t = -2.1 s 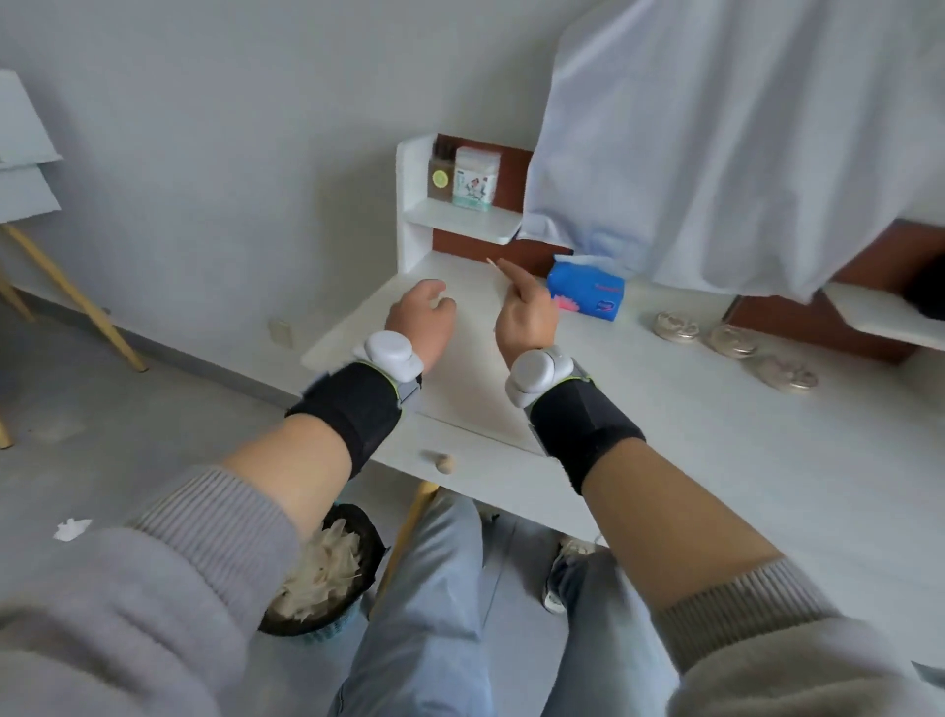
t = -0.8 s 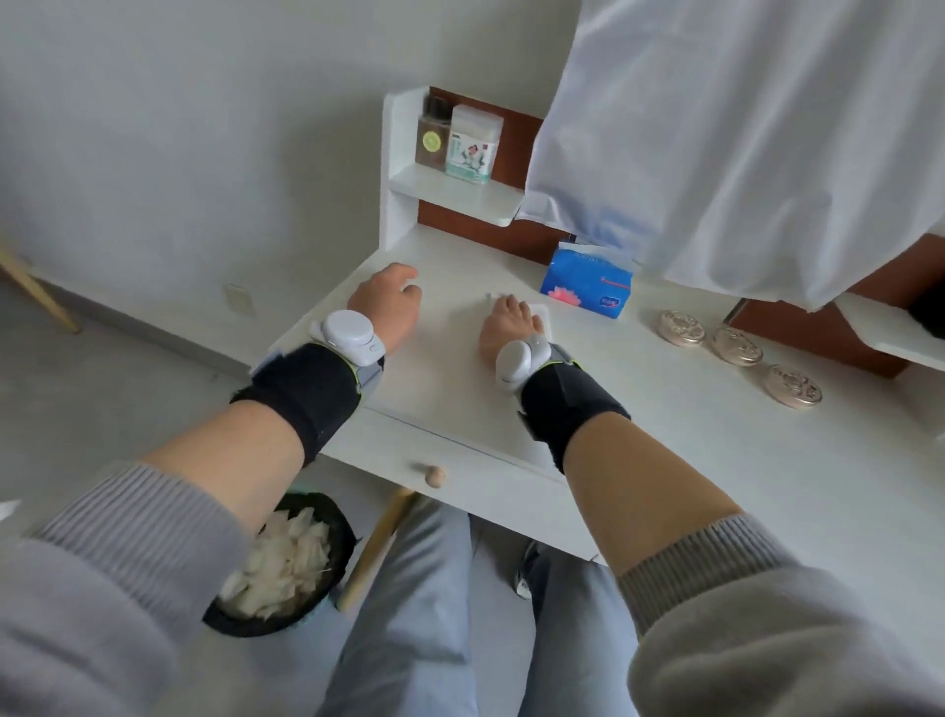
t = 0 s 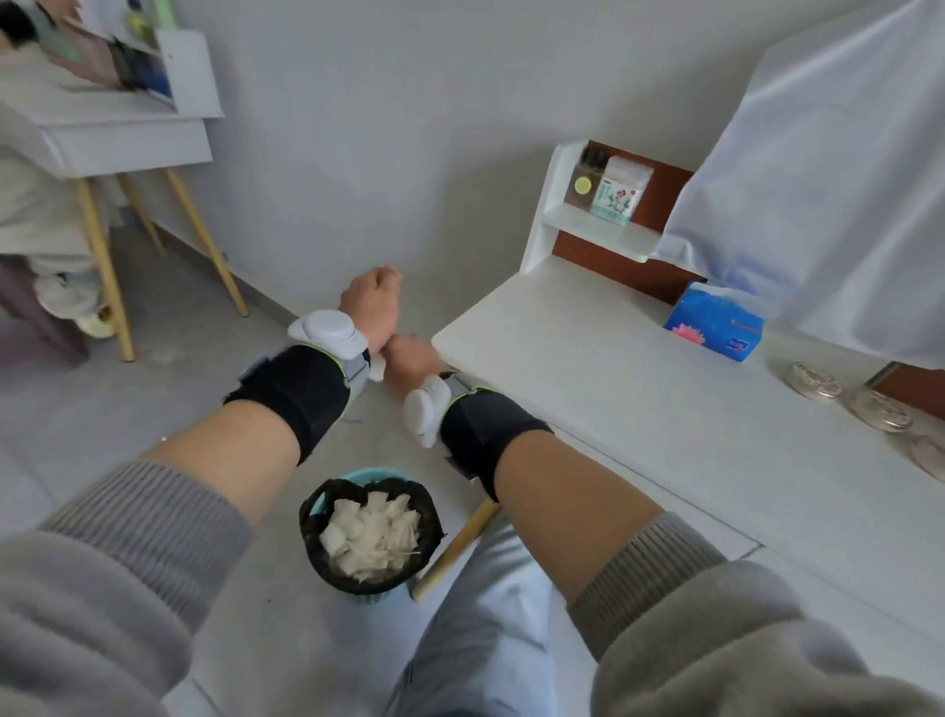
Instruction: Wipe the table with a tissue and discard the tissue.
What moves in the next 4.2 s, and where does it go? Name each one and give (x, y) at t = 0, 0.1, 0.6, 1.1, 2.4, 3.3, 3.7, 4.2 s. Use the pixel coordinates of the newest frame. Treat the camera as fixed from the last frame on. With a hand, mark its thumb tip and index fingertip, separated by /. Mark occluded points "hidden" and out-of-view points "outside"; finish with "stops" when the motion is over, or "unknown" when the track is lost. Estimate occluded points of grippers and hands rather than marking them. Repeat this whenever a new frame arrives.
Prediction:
white tissue: (443, 346) (405, 346) (775, 384) outside (378, 343) outside (922, 474) (680, 352)
left hand: (388, 269)/(404, 282) (403, 267)/(419, 279) (664, 335)/(661, 341) (776, 403)/(771, 398) (348, 341)/(352, 365) (748, 399)/(744, 377) (700, 374)/(697, 357) (553, 320)/(555, 303)
right hand: (387, 356)/(378, 341) (433, 339)/(405, 315) (803, 409)/(800, 361) outside (418, 376)/(395, 331) (943, 507)/(924, 488) (859, 449)/(871, 442) (642, 355)/(647, 345)

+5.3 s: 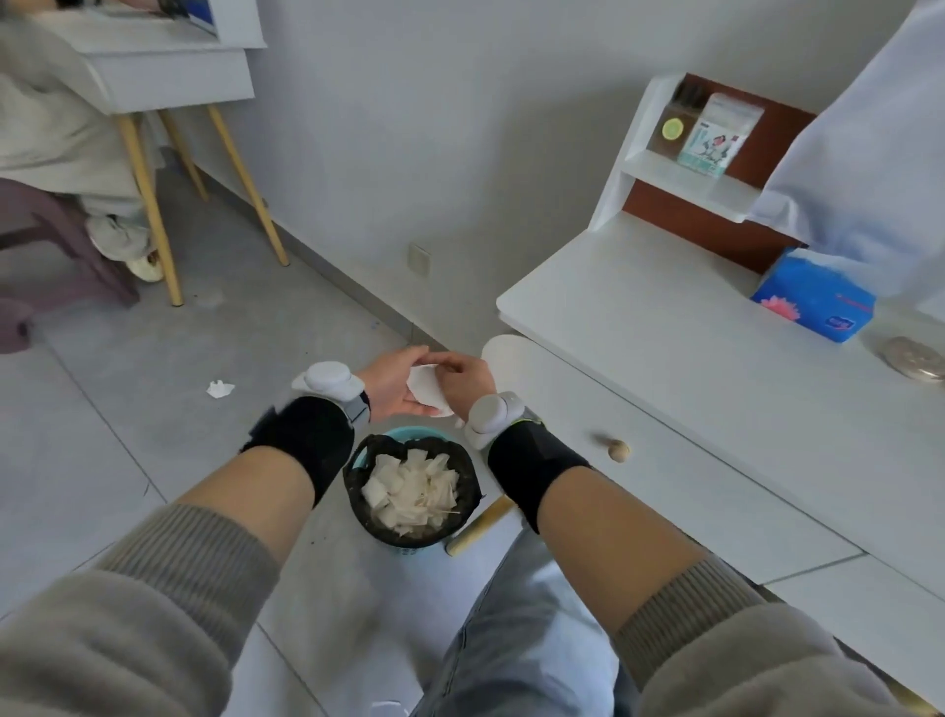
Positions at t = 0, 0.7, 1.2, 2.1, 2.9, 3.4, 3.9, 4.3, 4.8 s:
white tissue: (428, 387) (432, 418) (430, 427) hidden hidden hidden hidden hidden hidden
round rose-gold compact: (914, 359) (914, 359) (914, 359) (914, 359) (914, 359) (896, 336) (904, 332) stops
round rose-gold compact: outside outside outside outside outside outside outside outside (942, 350)
left hand: (429, 351)/(451, 367) (438, 413)/(450, 415) (429, 426)/(423, 428) (677, 323)/(664, 283) (831, 356)/(817, 324) (811, 323)/(806, 314) (838, 345)/(840, 327) stops
right hand: (442, 375)/(424, 369) (433, 410)/(427, 410) (462, 433)/(449, 419) (739, 382)/(705, 370) (901, 406)/(938, 376) (887, 358)/(890, 334) (929, 385)/outside (919, 375)/(929, 353) (919, 377)/(944, 346)

